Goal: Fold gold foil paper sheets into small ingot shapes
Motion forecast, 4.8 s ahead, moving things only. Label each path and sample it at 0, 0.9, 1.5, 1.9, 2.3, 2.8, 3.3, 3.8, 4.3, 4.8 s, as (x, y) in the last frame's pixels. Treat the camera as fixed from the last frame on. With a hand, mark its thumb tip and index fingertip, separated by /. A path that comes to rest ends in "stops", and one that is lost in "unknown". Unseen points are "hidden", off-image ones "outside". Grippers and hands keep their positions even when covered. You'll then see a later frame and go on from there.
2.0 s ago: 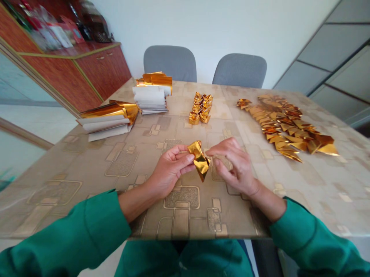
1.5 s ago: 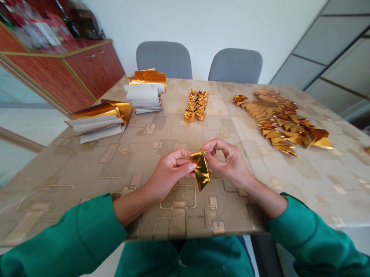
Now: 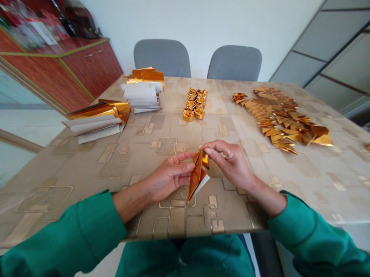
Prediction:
folded gold foil paper: (198, 174) (198, 172) (197, 164) (195, 156) (195, 155) (192, 154) (188, 150) (189, 150) (187, 152) (189, 153)
left hand: (198, 166)/(201, 157) (199, 168)/(199, 161) (196, 163)/(191, 159) (194, 159)/(187, 157) (193, 158)/(191, 155) (189, 155)/(188, 150) (190, 155)/(186, 150) (192, 156)/(187, 149) (193, 156)/(187, 151) (195, 159)/(189, 153)
right hand: (205, 151)/(202, 157) (201, 159)/(196, 150) (202, 157)/(193, 148) (199, 160)/(200, 159) (202, 156)/(202, 155) (207, 150)/(202, 149) (199, 157)/(201, 160) (198, 152)/(206, 156) (193, 162)/(197, 153) (193, 161)/(198, 154)

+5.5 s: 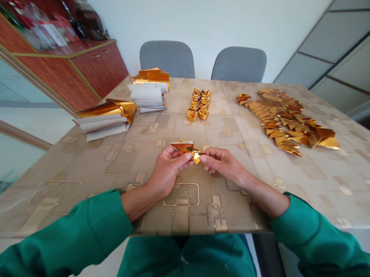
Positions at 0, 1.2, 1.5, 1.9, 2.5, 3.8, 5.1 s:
folded gold foil paper: (191, 151) (193, 150) (195, 148) (195, 150) (196, 154) (195, 156) (198, 159)
left hand: (195, 154)/(189, 148) (193, 153)/(189, 153) (193, 158)/(196, 155) (191, 157)/(193, 160) (192, 157)/(191, 161) (197, 161)/(189, 159) (203, 164)/(195, 162)
right hand: (199, 159)/(206, 166) (201, 154)/(207, 166) (204, 151)/(209, 164) (206, 151)/(210, 158) (205, 153)/(206, 156) (203, 166)/(197, 164) (201, 162)/(203, 166)

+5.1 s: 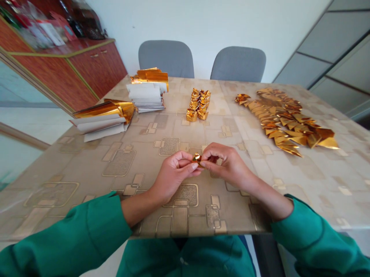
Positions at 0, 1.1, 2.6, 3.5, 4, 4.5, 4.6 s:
folded gold foil paper: (197, 159) (196, 157) (196, 156) (198, 157) (197, 159) (198, 151) (197, 151)
left hand: (202, 164)/(194, 162) (197, 159)/(189, 160) (198, 161)/(191, 160) (200, 161)/(199, 158) (199, 159)/(195, 159) (196, 156)/(191, 157) (196, 156)/(191, 157)
right hand: (200, 163)/(202, 166) (202, 157)/(205, 157) (198, 162)/(204, 163) (198, 162)/(207, 163) (197, 162)/(206, 165) (201, 155)/(208, 160) (200, 155)/(207, 161)

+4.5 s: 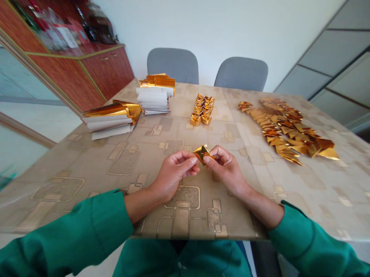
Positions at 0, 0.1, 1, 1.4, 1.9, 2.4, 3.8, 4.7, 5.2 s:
folded gold foil paper: (202, 154) (201, 154) (202, 157) (202, 156) (198, 157) (199, 155) (201, 159) (204, 170) (206, 167)
left hand: (200, 159)/(195, 160) (200, 159)/(195, 160) (198, 157)/(196, 154) (199, 158)/(196, 158) (199, 156)/(193, 159) (199, 159)/(190, 159) (200, 160)/(196, 158) (202, 169)/(204, 169) (201, 165)/(203, 164)
right hand: (205, 158)/(211, 164) (205, 158)/(210, 164) (201, 162)/(210, 167) (201, 163)/(208, 164) (199, 163)/(206, 165) (205, 157)/(207, 163) (197, 171)/(205, 170) (211, 163)/(213, 171) (210, 161)/(217, 171)

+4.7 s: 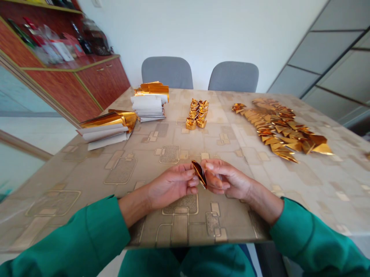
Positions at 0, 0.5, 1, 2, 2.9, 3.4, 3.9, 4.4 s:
folded gold foil paper: (199, 174) (202, 170) (199, 175) (193, 179) (196, 173) (198, 170) (195, 172) (193, 172)
left hand: (197, 173)/(200, 173) (196, 169)/(199, 167) (198, 171)/(196, 162) (198, 170)/(193, 168) (198, 171)/(197, 166) (195, 167)/(197, 160) (198, 170)/(195, 162) (198, 171)/(195, 165)
right hand: (206, 166)/(208, 175) (205, 165)/(213, 173) (202, 171)/(204, 171) (196, 173)/(198, 173) (201, 173)/(196, 170) (202, 171)/(195, 166) (200, 171)/(195, 169) (199, 171)/(194, 169)

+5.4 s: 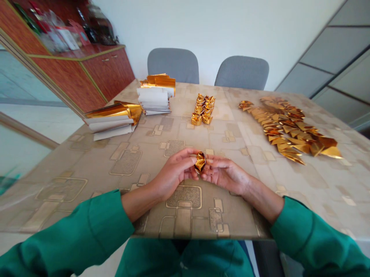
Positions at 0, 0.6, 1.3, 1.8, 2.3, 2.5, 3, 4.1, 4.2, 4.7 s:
folded gold foil paper: (199, 162) (198, 166) (199, 164) (201, 164) (205, 167) (205, 167) (205, 165) (201, 157) (201, 157) (208, 166)
left hand: (200, 159)/(202, 155) (201, 165)/(200, 160) (201, 162)/(202, 158) (202, 164)/(204, 156) (203, 164)/(209, 158) (203, 165)/(207, 157) (202, 164)/(207, 155) (201, 165)/(200, 152) (201, 164)/(200, 152) (204, 166)/(205, 155)
right hand: (207, 163)/(205, 162) (205, 165)/(202, 165) (206, 166)/(205, 165) (206, 162)/(204, 164) (201, 167)/(199, 167) (198, 165)/(200, 170) (202, 164)/(202, 165) (201, 166)/(205, 156) (201, 167)/(205, 156) (208, 158)/(207, 154)

